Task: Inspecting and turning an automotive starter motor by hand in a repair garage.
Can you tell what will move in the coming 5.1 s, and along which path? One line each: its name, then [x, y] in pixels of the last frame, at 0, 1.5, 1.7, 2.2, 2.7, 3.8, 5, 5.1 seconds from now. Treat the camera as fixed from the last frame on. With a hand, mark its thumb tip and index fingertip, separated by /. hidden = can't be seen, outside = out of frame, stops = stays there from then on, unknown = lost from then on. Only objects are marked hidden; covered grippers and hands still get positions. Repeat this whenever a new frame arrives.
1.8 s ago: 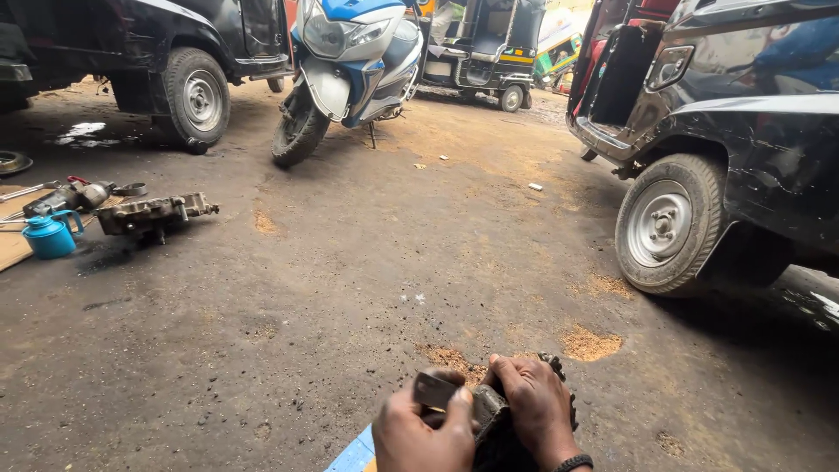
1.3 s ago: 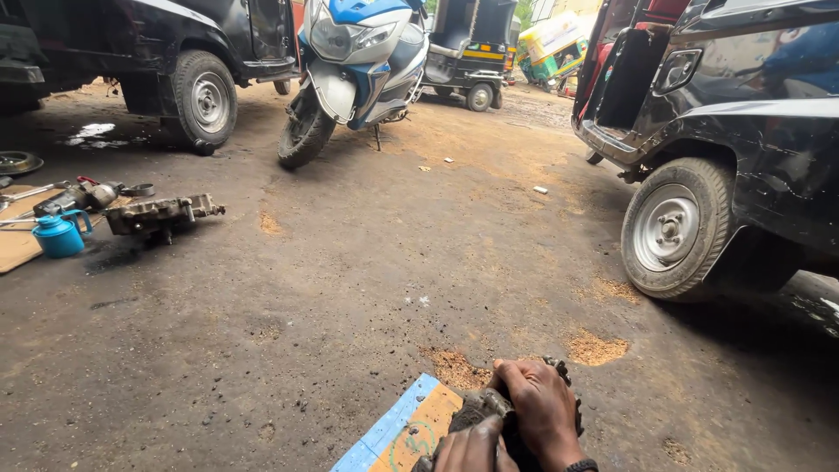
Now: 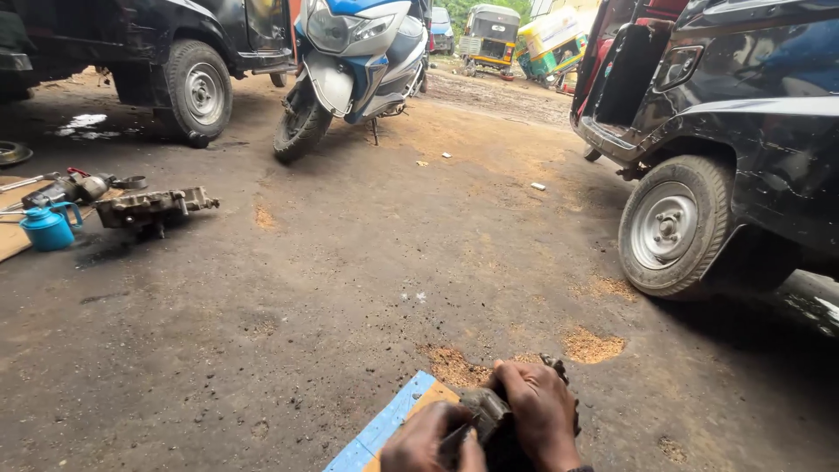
greasy metal motor housing: [505, 427] [532, 452] [535, 447] [537, 449] [498, 454] [477, 426] [483, 432] [493, 429]
flat metal scraper blade: [454, 443] [504, 398] [522, 387] [526, 393] hidden hidden [431, 411] [446, 418]
left hand: [465, 430]/[463, 407] [498, 321]/[512, 335] [485, 292]/[522, 329] [522, 302]/[527, 343] [429, 341]/[457, 381] [379, 343]/[414, 383] [362, 370]/[384, 405] [356, 369]/[380, 405]
right hand: [503, 364]/[496, 389] [530, 387]/[530, 419] [535, 386]/[530, 418] [543, 382]/[521, 400] [494, 391]/[484, 431] [484, 387]/[464, 393] [503, 378]/[482, 388] [500, 375]/[480, 386]

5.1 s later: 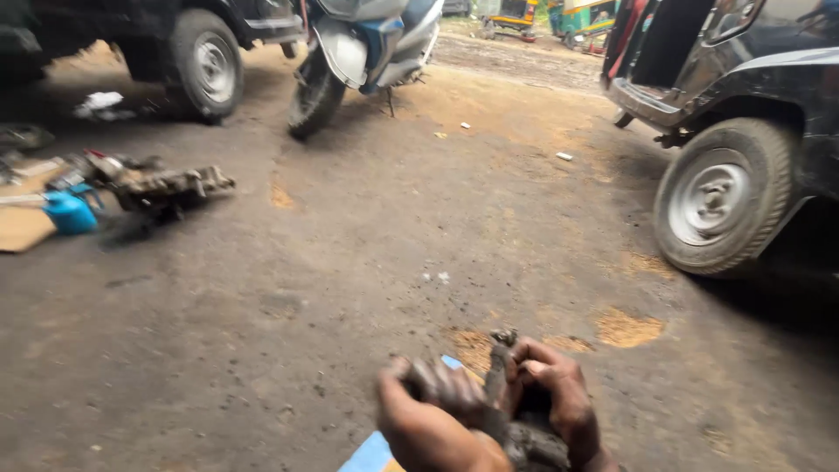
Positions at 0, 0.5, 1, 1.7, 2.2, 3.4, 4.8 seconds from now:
greasy metal motor housing: [524, 422] [524, 418] [534, 417] [545, 411] [519, 429] [519, 426] [523, 420]
flat metal scraper blade: [480, 417] [495, 417] [500, 410] [519, 397] [508, 371] hidden hidden
left hand: [381, 362]/[408, 401] [419, 371]/[450, 404] [430, 352]/[463, 386] [424, 355]/[443, 382] [486, 297]/[498, 340] [451, 323]/[462, 370] [428, 325]/[441, 359]
right hand: [532, 365]/[509, 376] [535, 363]/[513, 374] [551, 362]/[526, 367] [560, 351]/[533, 349] [536, 368]/[498, 345] [531, 365]/[502, 369] [551, 364]/[524, 366]

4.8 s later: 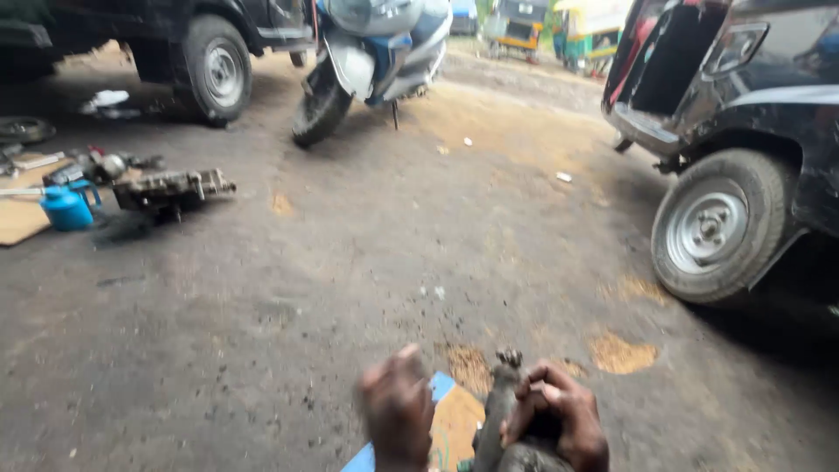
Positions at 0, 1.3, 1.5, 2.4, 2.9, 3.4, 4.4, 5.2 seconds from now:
greasy metal motor housing: [518, 443] [535, 438] [536, 451] [513, 424] [505, 413] [488, 424] stops
flat metal scraper blade: hidden [508, 418] [525, 426] [551, 380] [442, 404] [440, 431] [493, 423] [478, 411]
left hand: [424, 340]/[436, 377] [484, 377]/[500, 436] [503, 387]/[517, 445] [573, 351]/[564, 400] [404, 354]/[444, 368] [482, 454]/[474, 438] [491, 438]/[497, 398] [492, 432]/[489, 397]

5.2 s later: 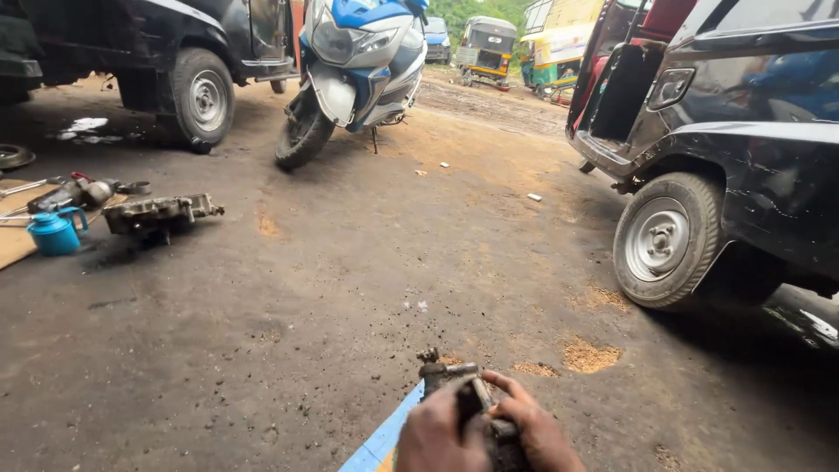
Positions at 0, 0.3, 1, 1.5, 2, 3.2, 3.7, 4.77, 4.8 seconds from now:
greasy metal motor housing: [482, 420] [475, 415] [469, 422] [443, 414] [445, 413] [417, 418] [419, 416] [408, 411] [409, 410]
flat metal scraper blade: [469, 404] [504, 429] [481, 386] [412, 424] [465, 453] [388, 405] [422, 408] [402, 411] [402, 415]
left hand: [481, 420]/[478, 392] [513, 434]/[517, 417] [475, 406]/[479, 390] [442, 429]/[436, 396] [456, 433]/[453, 420] [409, 395]/[408, 383] [426, 406]/[427, 390] [412, 408]/[411, 387] [410, 413]/[405, 394]
right hand: [501, 409]/[487, 382] [495, 402]/[483, 406] [471, 408]/[469, 405] [443, 404]/[456, 393] [447, 393]/[448, 396] [410, 383]/[397, 394] [413, 376]/[400, 383] [404, 380]/[391, 384] [403, 380]/[389, 384]

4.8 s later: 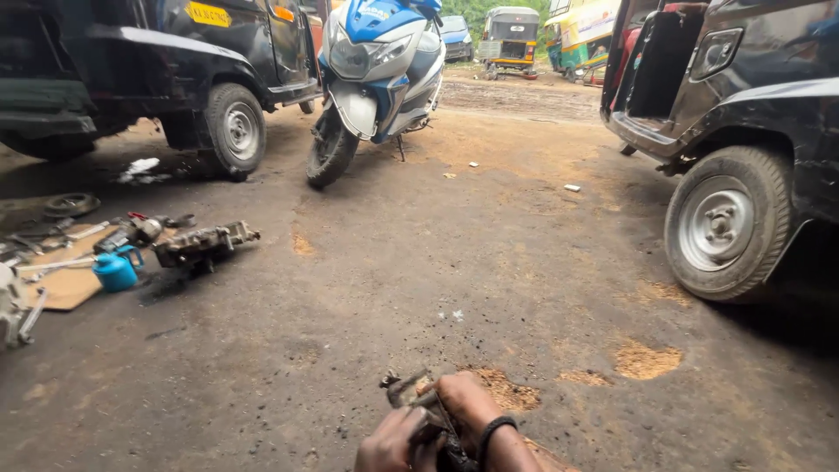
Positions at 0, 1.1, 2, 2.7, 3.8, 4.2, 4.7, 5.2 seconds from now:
greasy metal motor housing: [438, 422] [378, 455] [481, 437] [523, 449] [553, 454] [536, 467] stops
flat metal scraper blade: [426, 433] outside [379, 450] [479, 452] [513, 456] [503, 371] [511, 366] [513, 371]
left hand: [434, 431]/[429, 410] [335, 435]/[333, 424] [413, 455]/[409, 447] outside/[496, 443] [519, 470]/[514, 439] [535, 399]/[531, 391] [526, 395]/[531, 391] [529, 403]/[536, 392]
right hand: [430, 391]/[417, 395] [381, 432]/[374, 431] [486, 379]/[481, 392] [499, 391]/[478, 385] [523, 395]/[499, 384] [508, 362]/[498, 382] [504, 363]/[491, 383] [504, 358]/[500, 381]

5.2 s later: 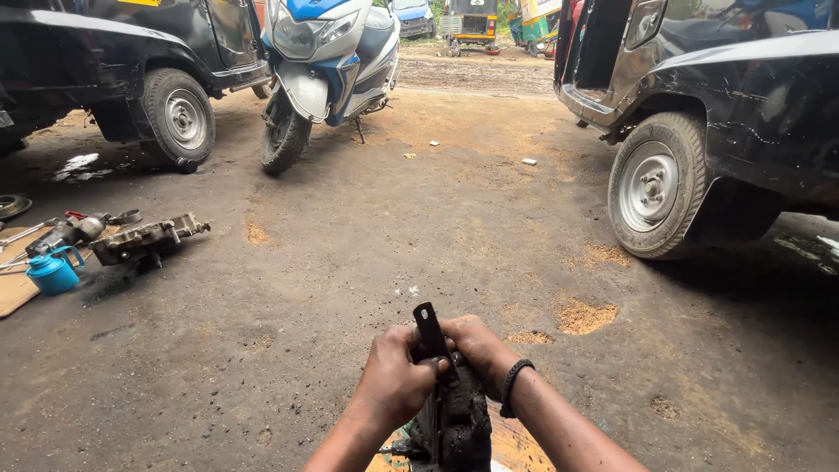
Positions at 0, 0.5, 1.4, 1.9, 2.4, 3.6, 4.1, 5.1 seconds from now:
greasy metal motor housing: [452, 420] [455, 402] [452, 409] [452, 424] [456, 421] [473, 406] [453, 410] [464, 409]
flat metal scraper blade: [430, 333] [437, 371] [416, 331] [432, 333] [434, 358] [455, 348] [456, 321] [435, 321]
left hand: [444, 361]/[451, 350] [449, 399]/[451, 381] [398, 283]/[428, 299] [402, 268]/[431, 315] [403, 278]/[411, 340] [448, 288]/[452, 339] [496, 320]/[493, 362] [424, 288]/[444, 326]
right hand: [428, 323]/[425, 344] [429, 320]/[435, 342] [435, 333]/[431, 343] [437, 343]/[433, 354] [437, 331]/[435, 348] [451, 349]/[442, 349] [444, 346]/[437, 341] [446, 347]/[436, 344]

